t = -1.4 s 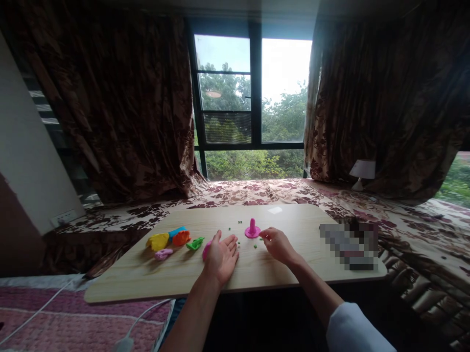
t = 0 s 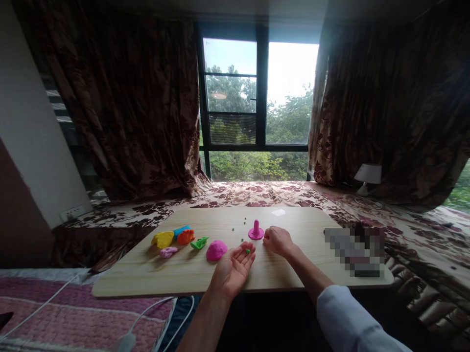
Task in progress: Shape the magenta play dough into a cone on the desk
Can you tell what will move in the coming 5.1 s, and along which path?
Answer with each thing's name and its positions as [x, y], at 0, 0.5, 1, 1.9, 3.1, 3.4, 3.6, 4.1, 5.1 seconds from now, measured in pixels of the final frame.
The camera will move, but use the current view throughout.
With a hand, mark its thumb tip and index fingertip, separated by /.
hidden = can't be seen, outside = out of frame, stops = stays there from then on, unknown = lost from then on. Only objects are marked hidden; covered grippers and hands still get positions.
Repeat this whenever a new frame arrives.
left hand: [238, 242]/[244, 240] [244, 249]/[245, 242] [238, 244]/[250, 233] [232, 245]/[248, 232] [228, 244]/[245, 232] [230, 244]/[248, 232] [229, 243]/[245, 231] [231, 243]/[250, 232] [228, 244]/[245, 233]
right hand: [262, 235]/[262, 231] [251, 253]/[244, 254] [248, 265]/[240, 248] [242, 267]/[237, 243] [241, 270]/[238, 244] [244, 266]/[241, 241] [237, 279]/[232, 251] [244, 266]/[239, 242] [236, 276]/[229, 251]

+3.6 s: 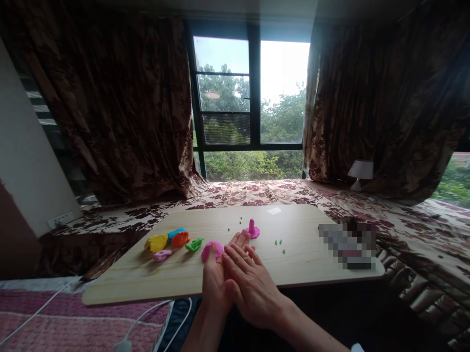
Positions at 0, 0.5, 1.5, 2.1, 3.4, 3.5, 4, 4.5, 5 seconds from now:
left hand: [223, 244]/[239, 232] [224, 244]/[244, 232] [222, 245]/[239, 233] [218, 247]/[235, 234] [226, 246]/[243, 235] [234, 246]/[249, 237] [247, 242]/[253, 241] [238, 235]/[241, 230] [241, 239]/[242, 232]
right hand: [231, 280]/[225, 252] [237, 266]/[232, 243] [230, 277]/[223, 252] [227, 293]/[220, 263] [229, 286]/[223, 257] [240, 258]/[232, 246] [251, 250]/[246, 253] [251, 244]/[250, 238] [277, 232]/[275, 226]

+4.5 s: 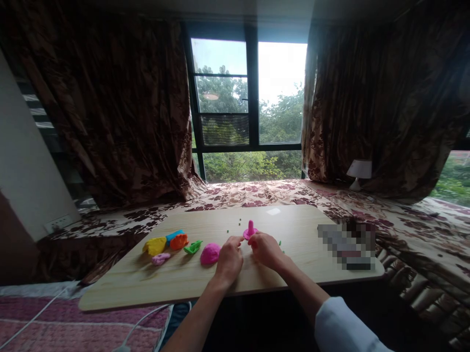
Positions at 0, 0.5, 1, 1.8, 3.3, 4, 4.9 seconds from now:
small green dough pellet: [275, 244] [275, 244] hidden hidden [246, 256] [245, 254] hidden
left hand: [236, 236]/[239, 231] [239, 240]/[240, 233] [230, 232]/[230, 227] [247, 256]/[248, 257] [247, 258]/[249, 258] [243, 260]/[245, 251] [239, 260]/[240, 248]
right hand: [249, 245]/[248, 238] [275, 232]/[273, 227] [273, 242]/[273, 237] [251, 260]/[244, 259] [249, 258]/[245, 261] [256, 255]/[251, 253] [247, 254]/[243, 250]

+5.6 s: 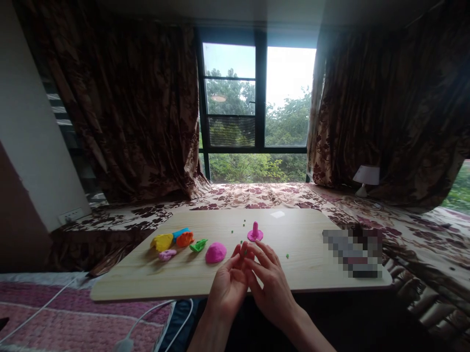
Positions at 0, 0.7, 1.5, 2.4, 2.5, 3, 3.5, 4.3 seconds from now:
left hand: [241, 256]/[242, 243] [242, 257]/[245, 245] [235, 254]/[245, 241] [228, 251]/[246, 240] [226, 250]/[245, 239] [223, 249]/[240, 237] stops
right hand: [252, 272]/[241, 262] [250, 273]/[238, 264] [255, 271]/[241, 260] [237, 280]/[230, 256] [239, 277]/[233, 254] [229, 293]/[224, 261] [237, 273]/[233, 250] [236, 278]/[236, 248]

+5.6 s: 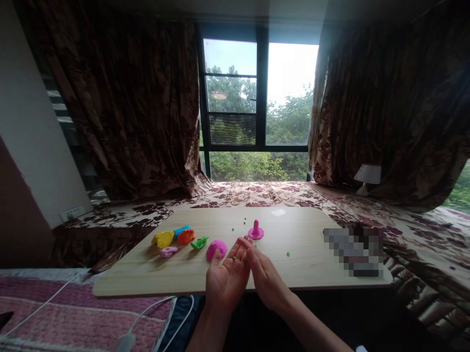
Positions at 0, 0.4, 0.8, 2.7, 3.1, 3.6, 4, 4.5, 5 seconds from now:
small green dough pellet: [234, 259] [238, 276] hidden [282, 252] stops
small green dough pellet: [288, 254] [288, 254] [288, 254] [288, 254] [290, 253] [277, 252] [268, 251] [253, 249] [253, 251]
left hand: [224, 247]/[241, 238] [226, 247]/[241, 234] [225, 253]/[240, 237] [254, 228]/[261, 229] [244, 247]/[256, 248] [246, 260]/[262, 257] [239, 260]/[250, 255] [242, 255]/[242, 251] unknown
right hand: [250, 253]/[239, 241] [251, 249]/[239, 237] [223, 279]/[225, 250] [280, 238]/[279, 234] [287, 248]/[286, 243] [251, 287]/[244, 290] [259, 261]/[252, 258] [254, 250]/[251, 249] [258, 251]/[251, 250]

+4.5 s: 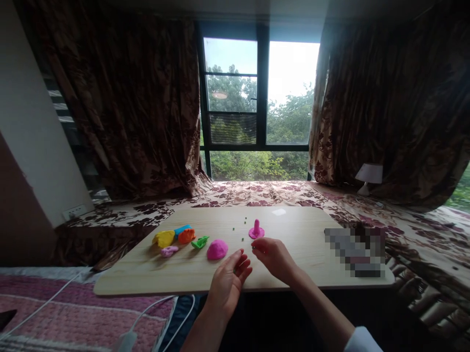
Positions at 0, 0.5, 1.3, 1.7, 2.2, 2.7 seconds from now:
right hand: [255, 250]/[252, 248] [258, 251]/[252, 249] [286, 243]/[282, 246] [245, 273]/[235, 271] [231, 287]/[228, 257] [234, 277]/[227, 253]

